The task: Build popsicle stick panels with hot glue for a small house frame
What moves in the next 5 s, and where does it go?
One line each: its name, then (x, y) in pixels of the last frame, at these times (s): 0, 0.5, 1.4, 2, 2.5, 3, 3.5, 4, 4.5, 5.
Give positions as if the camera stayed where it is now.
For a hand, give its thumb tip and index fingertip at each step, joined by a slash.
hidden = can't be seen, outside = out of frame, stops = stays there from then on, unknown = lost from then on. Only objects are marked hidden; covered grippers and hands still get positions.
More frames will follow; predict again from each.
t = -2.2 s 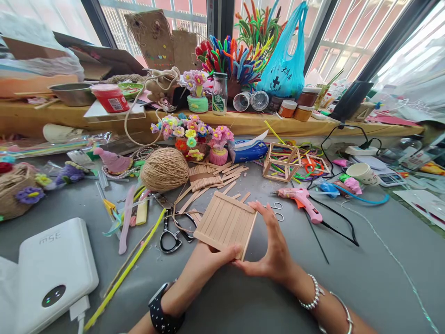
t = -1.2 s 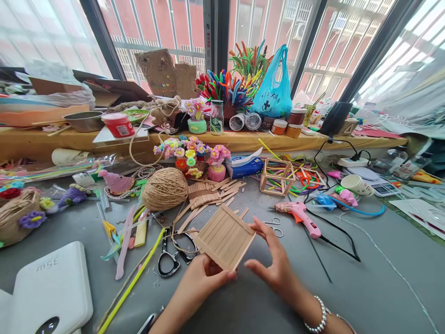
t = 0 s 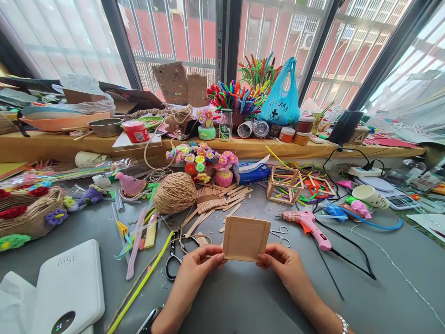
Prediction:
square popsicle stick panel: (245, 239) (246, 246) (250, 245) (250, 245) (250, 245) (243, 243) (240, 241) (243, 246) (243, 251) (245, 258)
left hand: (226, 254)/(224, 251) (228, 259)/(223, 253) (231, 265)/(233, 266) (232, 269)/(231, 273) (232, 270)/(230, 274) (235, 266)/(233, 268) (232, 258)/(231, 265) (229, 270)/(233, 264) (238, 282)/(246, 281) (249, 296)/(252, 295)
right hand: (259, 255)/(259, 258) (260, 258)/(258, 261) (261, 262)/(263, 267) (261, 263)/(263, 267) (261, 265)/(264, 270) (262, 257)/(261, 261) (261, 265)/(258, 251) (268, 264)/(264, 262) (268, 261)/(268, 265) (272, 268)/(270, 255)

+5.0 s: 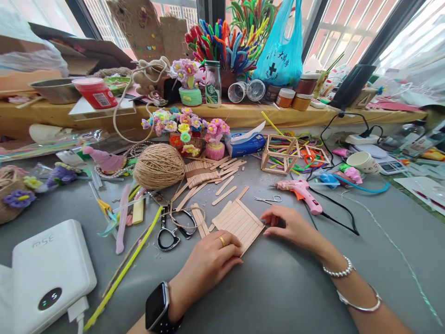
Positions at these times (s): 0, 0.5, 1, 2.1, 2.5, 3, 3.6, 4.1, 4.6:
square popsicle stick panel: (237, 226) (235, 229) (234, 230) (233, 245) stops
left hand: (241, 259)/(243, 258) (246, 262)/(249, 243) (231, 252)/(246, 236) (245, 276)/(247, 228) (246, 273)/(247, 227) unknown
right hand: (263, 234)/(261, 223) (252, 257)/(253, 215) (250, 260)/(251, 216) (260, 278)/(248, 216) (258, 276)/(248, 216) stops

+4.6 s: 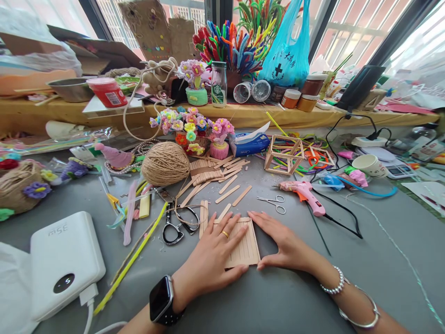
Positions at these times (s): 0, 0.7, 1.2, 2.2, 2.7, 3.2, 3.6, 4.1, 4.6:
single wooden popsicle stick: (242, 195) (242, 195) (242, 195) (261, 193) (253, 207) (256, 205) (251, 207) stops

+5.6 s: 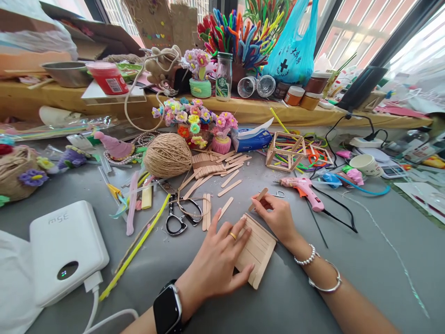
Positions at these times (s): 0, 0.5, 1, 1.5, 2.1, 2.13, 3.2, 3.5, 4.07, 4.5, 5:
square popsicle stick panel: (249, 250) (248, 250) (248, 250) (254, 248) (259, 246) (259, 246) (259, 245) (256, 246) (271, 234) (268, 231) (266, 228)
single wooden popsicle stick: (258, 199) (250, 207) (251, 204) (251, 206) (253, 202) (253, 202) (255, 210) (259, 227) (263, 277) (258, 278) (256, 274)
left hand: (252, 267)/(255, 232) (252, 264)/(255, 229) (253, 267)/(256, 229) (254, 278)/(256, 239) (258, 278)/(255, 240) (259, 278)/(255, 240) (260, 278)/(250, 223) (243, 233)/(244, 224) (240, 245)/(247, 242) (238, 245)/(244, 240) (236, 243)/(243, 239)
right hand: (254, 201)/(251, 201) (248, 207)/(248, 211) (248, 206)/(249, 212) (247, 207)/(250, 213) (247, 209)/(248, 213) (247, 209)/(248, 214) (247, 213)/(244, 211) (251, 221)/(243, 215) (263, 251)/(253, 251) (262, 255)/(252, 256) (260, 253)/(249, 251)

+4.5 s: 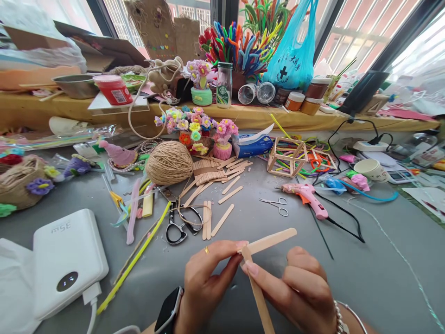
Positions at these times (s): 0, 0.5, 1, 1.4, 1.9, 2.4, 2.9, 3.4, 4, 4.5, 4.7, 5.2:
square popsicle stick panel: (269, 242) (267, 240) (266, 240) (266, 242) (265, 241) (265, 238) (250, 261) stops
single wooden popsicle stick: (259, 294) (257, 290) (255, 293) (255, 296) (257, 296) (260, 293) (252, 220) (251, 223) (252, 226) (251, 223) (249, 220) (249, 219)
left hand: (238, 256)/(245, 252) (237, 254)/(243, 250) (236, 255)/(244, 251) (236, 259)/(243, 253) (236, 258)/(244, 251) (234, 251)/(239, 248) (239, 234)/(239, 236) stops
right hand: (263, 269)/(253, 269) (261, 266)/(249, 264) (261, 269)/(248, 267) (264, 274)/(249, 275) (262, 278)/(251, 274) (255, 267)/(247, 260) (243, 221)/(240, 221) stops

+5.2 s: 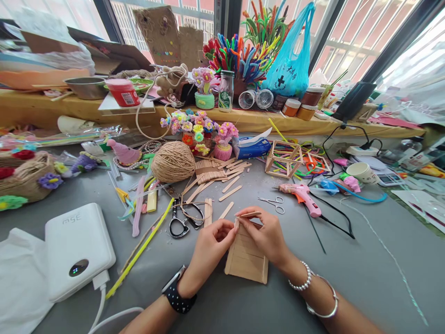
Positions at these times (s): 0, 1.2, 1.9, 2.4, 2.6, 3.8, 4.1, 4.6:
single wooden popsicle stick: (248, 214) (249, 214) (247, 217) (247, 220) (247, 221) (243, 220) (238, 222) (240, 218)
left hand: (238, 229)/(238, 233) (238, 230)/(236, 234) (239, 227)/(237, 221) (238, 228)/(237, 224) (238, 228)/(237, 224) (238, 227)/(237, 223) (237, 226)/(235, 225) (239, 227)/(232, 231)
right hand: (243, 219)/(237, 217) (241, 219)/(235, 218) (241, 220)/(234, 218) (240, 221)/(233, 219) (239, 222)/(233, 219) (238, 221)/(231, 221) (238, 223)/(229, 221) (236, 224)/(230, 224)

